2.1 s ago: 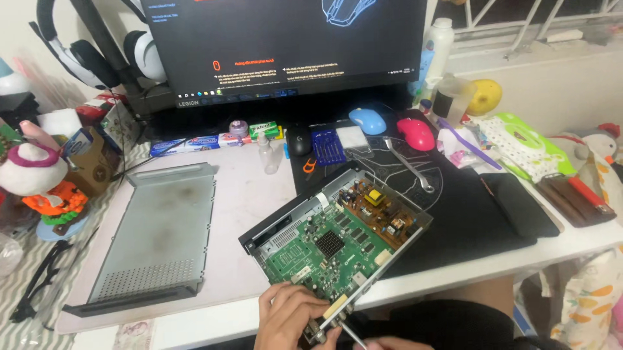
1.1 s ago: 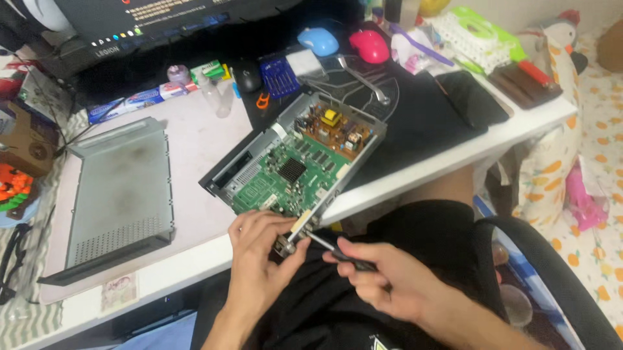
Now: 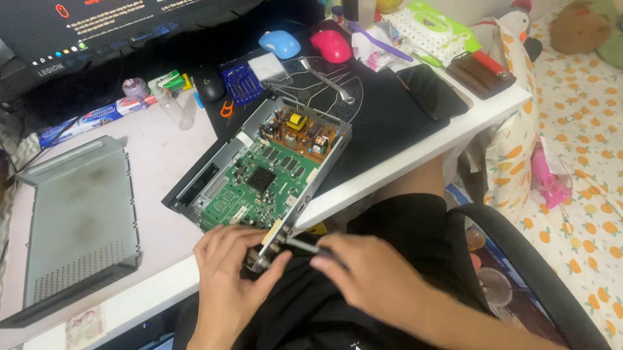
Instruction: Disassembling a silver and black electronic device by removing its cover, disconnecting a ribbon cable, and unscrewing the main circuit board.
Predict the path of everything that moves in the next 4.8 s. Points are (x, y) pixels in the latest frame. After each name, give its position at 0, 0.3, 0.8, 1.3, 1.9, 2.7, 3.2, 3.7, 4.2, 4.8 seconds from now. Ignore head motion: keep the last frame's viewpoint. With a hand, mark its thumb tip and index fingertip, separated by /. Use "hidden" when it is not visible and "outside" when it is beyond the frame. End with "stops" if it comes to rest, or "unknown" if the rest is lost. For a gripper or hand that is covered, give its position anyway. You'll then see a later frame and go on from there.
open electronic device chassis with circuit boards: (261, 177) (260, 177) (249, 197) (242, 181) (238, 165) stops
black-handled screwdriver: (319, 252) (376, 127) (310, 63) (283, 69) (306, 83) (367, 139) (366, 143) (377, 152) (373, 163) (363, 159)
small screw: hidden hidden hidden hidden hidden (346, 160) (338, 153) (331, 147) (336, 154) (336, 147)
left hand: (289, 254)/(269, 240) (280, 242)/(266, 233) (233, 267)/(248, 251) (234, 233)/(247, 232) (258, 230)/(225, 199) (344, 164)/(342, 150) (324, 149)/(328, 144) (327, 151)/(333, 147) (334, 154)/(340, 152) (334, 144)/(341, 146)
right hand: (315, 261)/(319, 252) (368, 144)/(369, 139) (303, 70)/(307, 63) (289, 81)/(290, 72) (305, 92)/(312, 88) (350, 159)/(360, 168) (373, 149)/(351, 129) (372, 164)/(358, 137) (369, 173)/(340, 142) (366, 169)/(339, 142)

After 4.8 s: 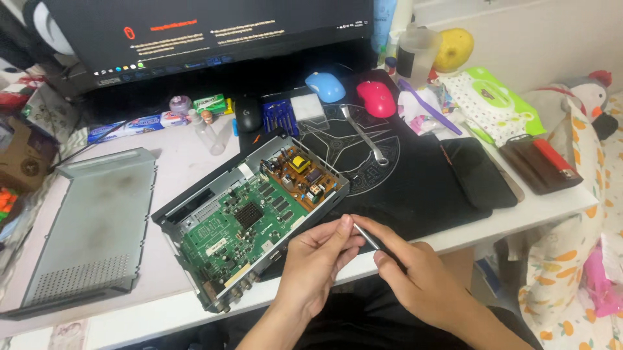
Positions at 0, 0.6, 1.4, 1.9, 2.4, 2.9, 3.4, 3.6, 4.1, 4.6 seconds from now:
black-handled screwdriver: (378, 244) (372, 232) (360, 226) (360, 220) stops
small screw: (351, 223) (347, 204) (334, 202) (338, 199) hidden hidden hidden hidden hidden hidden
left hand: (349, 221)/(357, 221) (326, 214)/(334, 204) (321, 215)/(325, 200) (322, 216)/(325, 192) stops
right hand: (378, 258)/(355, 217) (378, 244)/(352, 207) (362, 228)/(343, 203) (364, 221)/(347, 199) (360, 229)/(366, 211) (369, 215)/(366, 228) (363, 222)/(366, 220) (360, 223)/(364, 215) (363, 216)/(370, 228) (364, 212)/(358, 231)

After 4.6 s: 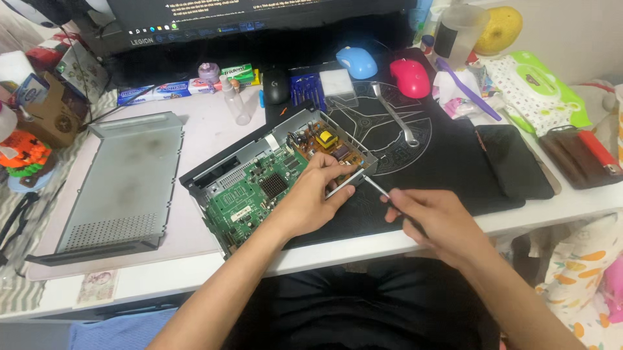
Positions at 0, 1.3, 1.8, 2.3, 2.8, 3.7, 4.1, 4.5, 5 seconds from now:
right hand: (395, 192)/(385, 211) (386, 207)/(391, 189) (389, 202)/(391, 204) (396, 188)/(394, 206) (403, 188)/(389, 214) (392, 207)/(400, 195) (399, 199)/(401, 213) (399, 191)/(392, 208) (397, 184)/(394, 216)

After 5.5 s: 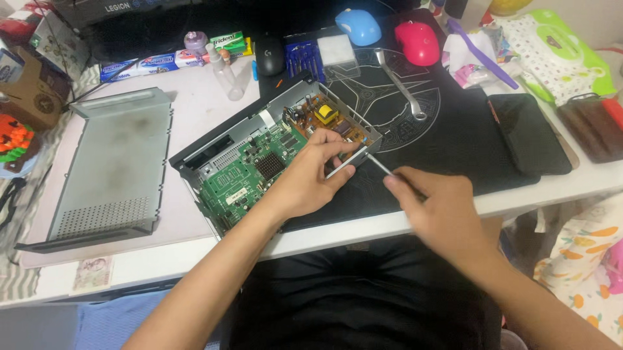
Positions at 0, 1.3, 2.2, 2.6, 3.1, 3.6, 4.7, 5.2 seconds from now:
right hand: (389, 176)/(395, 181) (400, 175)/(394, 180) (391, 185)/(405, 167) (406, 171)/(385, 189) (399, 185)/(402, 169) (406, 172)/(392, 194) (396, 185)/(399, 171) (404, 168)/(394, 189)

